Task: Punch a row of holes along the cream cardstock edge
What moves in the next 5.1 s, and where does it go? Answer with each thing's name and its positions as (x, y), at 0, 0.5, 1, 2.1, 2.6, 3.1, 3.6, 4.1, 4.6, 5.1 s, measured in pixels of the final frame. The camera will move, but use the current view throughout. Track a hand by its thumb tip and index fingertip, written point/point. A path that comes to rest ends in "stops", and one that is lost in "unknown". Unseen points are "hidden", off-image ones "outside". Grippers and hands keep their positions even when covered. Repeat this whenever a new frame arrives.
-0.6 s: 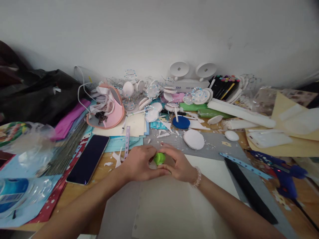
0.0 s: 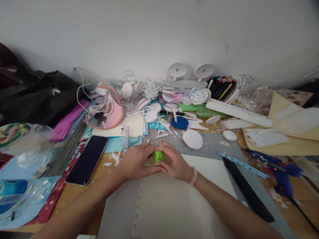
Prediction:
small green craft punch: (158, 156) (166, 143) (170, 135) (212, 145) (160, 160) (146, 151) (151, 147) (154, 151) (154, 152) (155, 154)
cream cardstock sheet: (183, 200) (182, 199) (180, 207) (214, 211) (183, 211) (189, 198) (195, 197) (194, 192) stops
left hand: (164, 169)/(151, 160) (153, 158)/(144, 165) (146, 165)/(136, 175) (134, 219)/(142, 212) (168, 161)/(161, 156) (144, 152)/(150, 151) (150, 142)/(157, 144) (152, 150)/(155, 151) (153, 152)/(155, 153) (155, 159)/(157, 152)
right hand: (156, 163)/(154, 153) (165, 146)/(162, 141) (172, 135)/(168, 138) (205, 151)/(204, 143) (160, 178)/(162, 158) (199, 137)/(195, 139) (165, 150)/(165, 143) (160, 164)/(161, 146) (162, 164)/(162, 147) (162, 165)/(159, 150)

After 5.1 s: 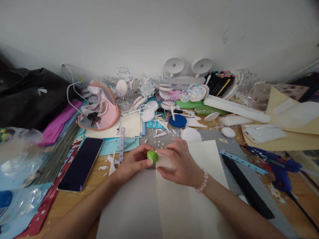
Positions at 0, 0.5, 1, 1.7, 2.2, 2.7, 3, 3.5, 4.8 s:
small green craft punch: (153, 157) (153, 156) (154, 154) (153, 154) (151, 155) (152, 153) (151, 150) (146, 147) (144, 145)
left hand: (153, 162)/(154, 154) (158, 166)/(157, 153) (161, 159)/(158, 153) (159, 157)/(156, 155) (158, 159)/(153, 155) (158, 156)/(154, 152) (155, 152)/(154, 149) (140, 139)/(154, 149) (139, 138)/(152, 146)
right hand: (160, 167)/(157, 152) (164, 155)/(160, 152) (162, 150)/(160, 150) (162, 156)/(155, 148) (150, 167)/(150, 159) (152, 166)/(150, 154) (164, 148)/(167, 149) (162, 143)/(163, 148) (165, 142)/(169, 147)

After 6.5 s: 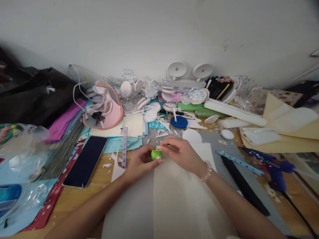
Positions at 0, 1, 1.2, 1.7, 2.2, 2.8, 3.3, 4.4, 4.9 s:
small green craft punch: (157, 154) (158, 158) (158, 157) (155, 156) (155, 149) (152, 146) (149, 142) (146, 144) (146, 144)
cream cardstock sheet: (189, 194) (193, 194) (192, 194) (190, 192) (191, 190) (194, 188) (193, 189) (190, 192) (188, 192)
left hand: (162, 161)/(160, 152) (163, 162)/(158, 159) (161, 162)/(158, 155) (158, 161)/(158, 157) (158, 151)/(159, 149) (154, 147)/(156, 143) (146, 138)/(157, 142) stops
right hand: (163, 147)/(160, 149) (159, 172)/(155, 150) (158, 169)/(156, 151) (155, 166)/(156, 153) (169, 148)/(169, 149) (174, 144)/(175, 145) (178, 147)/(171, 148) (167, 152)/(161, 152) (158, 158)/(151, 147)

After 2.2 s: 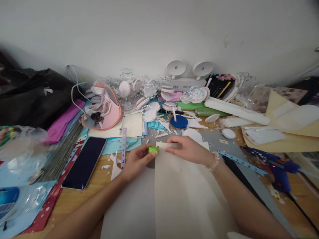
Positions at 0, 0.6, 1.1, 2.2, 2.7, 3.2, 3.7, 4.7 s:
small green craft punch: (154, 150) (151, 147) (148, 143) (144, 145) (145, 145) (146, 144) (141, 146) (151, 147)
left hand: (156, 152)/(158, 149) (153, 148)/(154, 144) (144, 139)/(155, 142) (141, 137)/(156, 145) (143, 138)/(155, 144) (144, 137)/(156, 145) (141, 141)/(152, 142) (153, 151)/(156, 143)
right hand: (168, 149)/(168, 149) (173, 145)/(174, 146) (177, 148)/(170, 149) (166, 153)/(160, 153) (157, 159)/(149, 148) (157, 159)/(150, 146) (156, 153)/(158, 159) (164, 160)/(160, 153)

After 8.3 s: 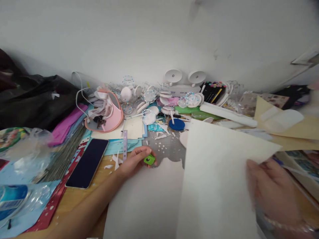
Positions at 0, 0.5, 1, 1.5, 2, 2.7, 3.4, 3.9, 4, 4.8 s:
small green craft punch: (150, 159) (149, 156) (151, 158) (151, 158) (151, 157) (144, 150) stops
cream cardstock sheet: (222, 183) (179, 188) (179, 188) (179, 188) (179, 188) (179, 188) (179, 188) (179, 188) (179, 188) (183, 195)
large white round disc: (186, 139) (188, 139) (210, 132) (213, 135) stops
teal tweezers: hidden hidden hidden hidden hidden (199, 125) (201, 123) (195, 134) (192, 135) (181, 150)
left hand: (151, 150)/(155, 157) (150, 146)/(155, 153) (153, 148)/(157, 154) (153, 148)/(156, 155) (152, 148)/(156, 155) (144, 141)/(149, 147) stops
right hand: (247, 162)/(243, 154) (192, 139)/(195, 134) (214, 126)/(216, 120) (184, 131)/(184, 131) (183, 130)/(183, 131) (190, 125)/(189, 124) (194, 122)/(188, 125) (188, 129)/(181, 126) (188, 128)/(179, 128) (184, 134)/(171, 145)

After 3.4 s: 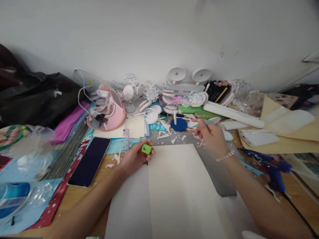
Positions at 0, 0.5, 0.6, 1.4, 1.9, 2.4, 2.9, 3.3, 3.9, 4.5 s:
small green craft punch: (147, 149) (147, 149) (147, 150) (146, 148) (154, 150) (157, 154) stops
cream cardstock sheet: (182, 189) (182, 189) (182, 189) (186, 197) (183, 185) stops
teal tweezers: (206, 123) (199, 134) (196, 135) (184, 151) (182, 160) (182, 165) (180, 168) stops
left hand: (147, 140)/(151, 145) (147, 140)/(152, 145) (147, 140)/(152, 146) (144, 140)/(151, 144) (150, 146)/(156, 144) (155, 150)/(159, 149) (157, 151)/(160, 150) stops
right hand: (198, 121)/(192, 125) (192, 129)/(185, 126) (193, 128)/(183, 127) (188, 134)/(174, 144) (195, 140)/(176, 155) (171, 165)/(170, 159) (171, 166)/(167, 162) (170, 165)/(168, 163) (170, 166)/(167, 164) (172, 165)/(170, 164)

